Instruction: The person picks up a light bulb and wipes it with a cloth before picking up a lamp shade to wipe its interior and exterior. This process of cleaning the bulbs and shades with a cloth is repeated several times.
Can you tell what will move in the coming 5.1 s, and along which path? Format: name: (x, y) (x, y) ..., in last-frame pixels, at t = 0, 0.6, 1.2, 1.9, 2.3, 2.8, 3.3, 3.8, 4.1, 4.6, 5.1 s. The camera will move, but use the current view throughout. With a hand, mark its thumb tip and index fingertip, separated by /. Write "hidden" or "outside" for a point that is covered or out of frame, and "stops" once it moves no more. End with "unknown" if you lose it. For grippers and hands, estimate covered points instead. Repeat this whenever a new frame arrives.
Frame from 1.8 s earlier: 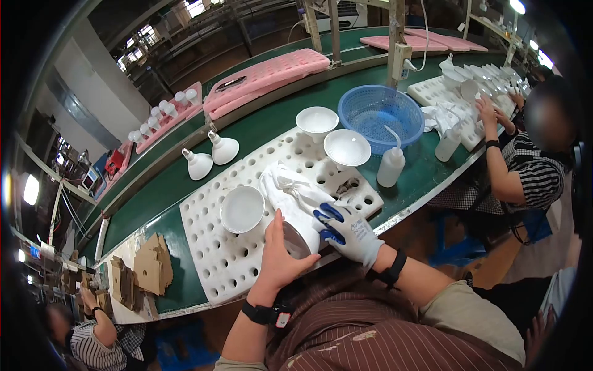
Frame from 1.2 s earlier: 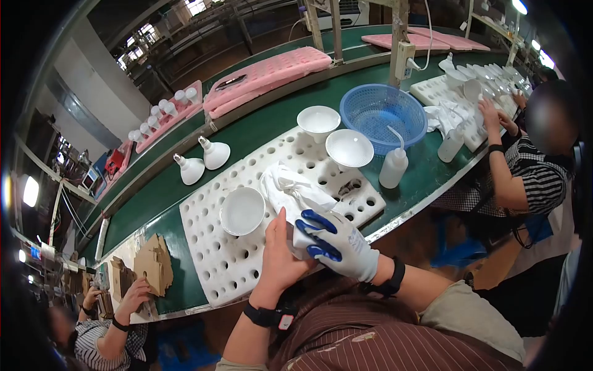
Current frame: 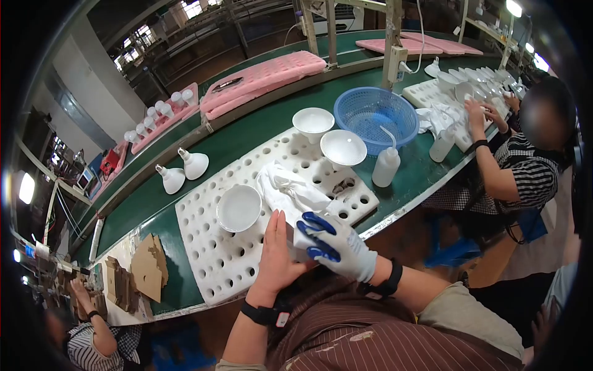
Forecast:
white reflector light bulb: (296, 240) (308, 237) (309, 240) (291, 246) (274, 242) (265, 244) (273, 287) (249, 267) (257, 258) (254, 261) (253, 264)
white cloth: (289, 190) (289, 190) (289, 190) (289, 190) (289, 190) (289, 190) (289, 190) (289, 190) (289, 190) (301, 224) (244, 263)
white sponge block: (304, 237) (324, 224) (316, 230) (327, 211) (326, 213) (307, 236) (299, 235) (377, 132) (385, 136) stops
left hand: (312, 257)/(286, 212) (319, 259)/(289, 212) (323, 259)/(294, 213) (306, 274)/(275, 233) (266, 268)/(251, 227) (228, 255)/(258, 231) (226, 271)/(293, 256) (211, 274)/(247, 240) (221, 263)/(251, 234) (233, 260)/(252, 237) (234, 278)/(251, 261)
right hand: (313, 253)/(303, 225) (331, 236)/(323, 211) (326, 242)/(317, 215) (333, 219)/(326, 197) (333, 222)/(321, 208) (313, 253)/(300, 226) (312, 247)/(292, 228) (370, 118)/(374, 97) (290, 191)/(280, 158) (277, 200)/(272, 187) (245, 257)/(252, 243)

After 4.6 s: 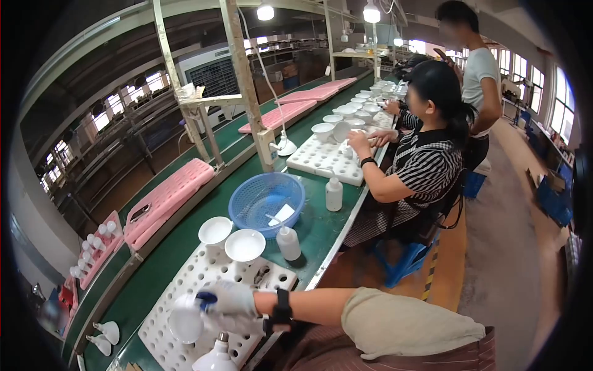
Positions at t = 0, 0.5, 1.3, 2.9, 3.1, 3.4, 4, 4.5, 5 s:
white reflector light bulb: (216, 360) (215, 362) (214, 366) (200, 359) (204, 363) (211, 361) (217, 356) (224, 351) (230, 356)
white cloth: (230, 322) (201, 362) (234, 310) (221, 337) (214, 355) (216, 334) (259, 338) (226, 345) (240, 331)
left hand: (198, 363)/(206, 342) outside/(218, 361) (179, 370)/(205, 347) outside/(193, 347) outside/(200, 345) outside/(206, 346) outside/(200, 344) (221, 357)/(246, 351) (227, 367)/(232, 355)
right hand: (208, 309)/(201, 300) (203, 358)/(204, 347) (241, 298)/(225, 285) (219, 334)/(208, 317) (221, 348)/(209, 330) (216, 335)/(202, 309) (240, 325)/(231, 330) (232, 342)/(217, 319) (235, 330)/(229, 326)

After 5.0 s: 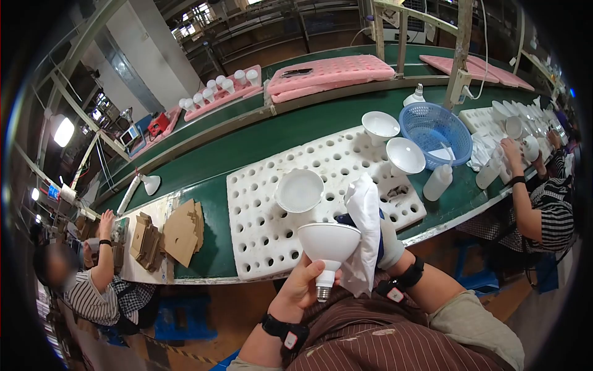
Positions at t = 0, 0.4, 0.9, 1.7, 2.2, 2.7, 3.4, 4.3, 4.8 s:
white reflector light bulb: (328, 249) (324, 231) (328, 231) (323, 241) (328, 247) (332, 260) (330, 258) (331, 270) (319, 251)
white cloth: (363, 230) (338, 275) (351, 251) (344, 254) (350, 251) (353, 260) (356, 262) (360, 274) (352, 259)
left hand: (319, 258)/(328, 248) (338, 255)/(333, 236) (296, 248)/(286, 220) (315, 243)/(310, 221) (325, 259)/(319, 216) (331, 270)/(318, 223) (332, 275)/(315, 226) (306, 249)/(312, 234) (334, 272)/(291, 227)
right hand: (351, 226)/(346, 218) (330, 262)/(318, 247) (341, 257)/(337, 239) (343, 255)/(340, 241) (345, 267)/(338, 249) (348, 267)/(341, 255) (349, 260)/(340, 246) (349, 255)/(335, 244) (351, 247)/(333, 228)

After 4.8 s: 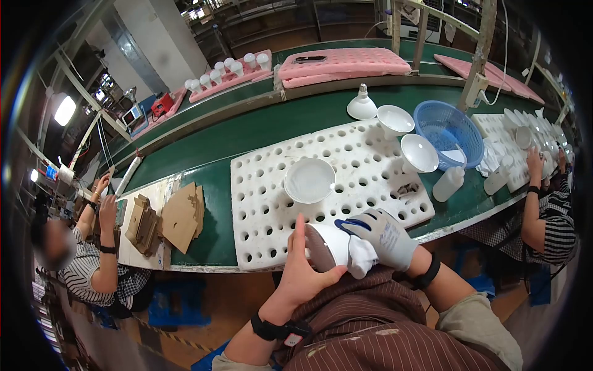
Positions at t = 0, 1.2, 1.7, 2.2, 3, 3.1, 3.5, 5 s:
white reflector light bulb: (328, 246) (334, 249) (325, 257) (333, 251) (323, 229) (322, 228) (348, 259) (315, 252)
white cloth: (361, 256) (385, 239) (383, 254) (386, 259) (363, 256) (372, 240) (346, 222) (381, 212)
left hand: (343, 269)/(299, 218) (324, 268)/(308, 215) (311, 243)/(308, 218) (306, 240)/(312, 219) (346, 249)/(341, 224) (335, 242)/(335, 225) (348, 255)/(343, 247) (292, 246)/(299, 232)
right hand: (360, 243)/(344, 222) (360, 242)/(353, 235) (362, 252)/(358, 246) (308, 246)/(295, 248) (353, 237)/(347, 233) (365, 222)/(360, 218) (337, 225)/(322, 210) (378, 199)/(377, 192)

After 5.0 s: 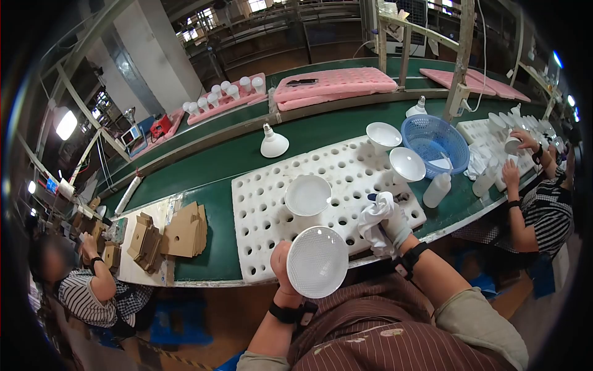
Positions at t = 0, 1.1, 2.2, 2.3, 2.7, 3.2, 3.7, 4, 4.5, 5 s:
white reflector light bulb: (317, 262) (298, 243) (293, 242) (293, 241) (306, 241) (336, 238) (331, 248) stops
white cloth: (376, 221) (372, 220) (372, 218) (373, 218) (379, 217) (366, 252) stops
left hand: (295, 256)/(301, 244) (288, 248)/(284, 236) (302, 247)/(285, 233) (304, 248)/(287, 232) (298, 243)/(295, 229) (312, 244)/(313, 227) (314, 236)/(321, 227) (317, 238)/(322, 226) (326, 232)/(327, 223) (315, 224)/(326, 223)
right hand: (372, 209)/(372, 203) (372, 208)/(370, 205) (371, 208)/(371, 199) (371, 208)/(371, 200) (371, 207)/(367, 199) (352, 251)/(343, 247) (341, 259)/(338, 240) (345, 256)/(341, 239) (346, 252)/(343, 238) (346, 249)/(345, 240)

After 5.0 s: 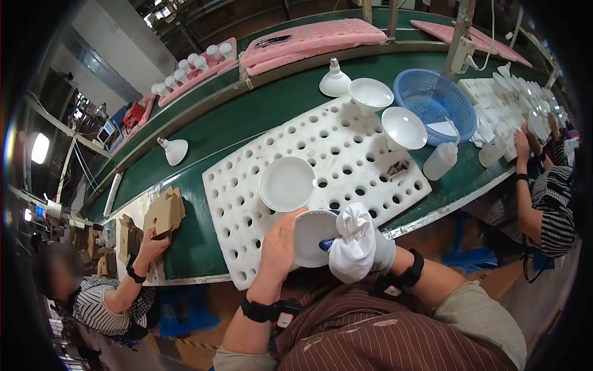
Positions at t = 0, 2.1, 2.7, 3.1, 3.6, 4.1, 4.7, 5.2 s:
white reflector light bulb: (315, 238) (305, 251) (283, 246) (273, 252) (278, 243) (270, 230) (320, 256) (302, 241)
white cloth: (353, 243) (337, 269) (372, 222) (372, 223) (376, 230) (353, 256) (350, 256) (348, 224)
left hand: (291, 216)/(305, 211) (335, 265)/(288, 217) (264, 262)/(281, 226) (223, 256)/(283, 229) (234, 250)/(289, 226) (225, 239)/(276, 214) (314, 251)/(315, 231) (317, 271)/(274, 211)
right hand: (331, 240)/(330, 229) (313, 261)/(295, 229) (384, 204)/(386, 159) (385, 203)/(379, 187) (369, 217)/(364, 194) (364, 237)/(351, 226) (337, 230)/(339, 216) (346, 174)/(343, 166)

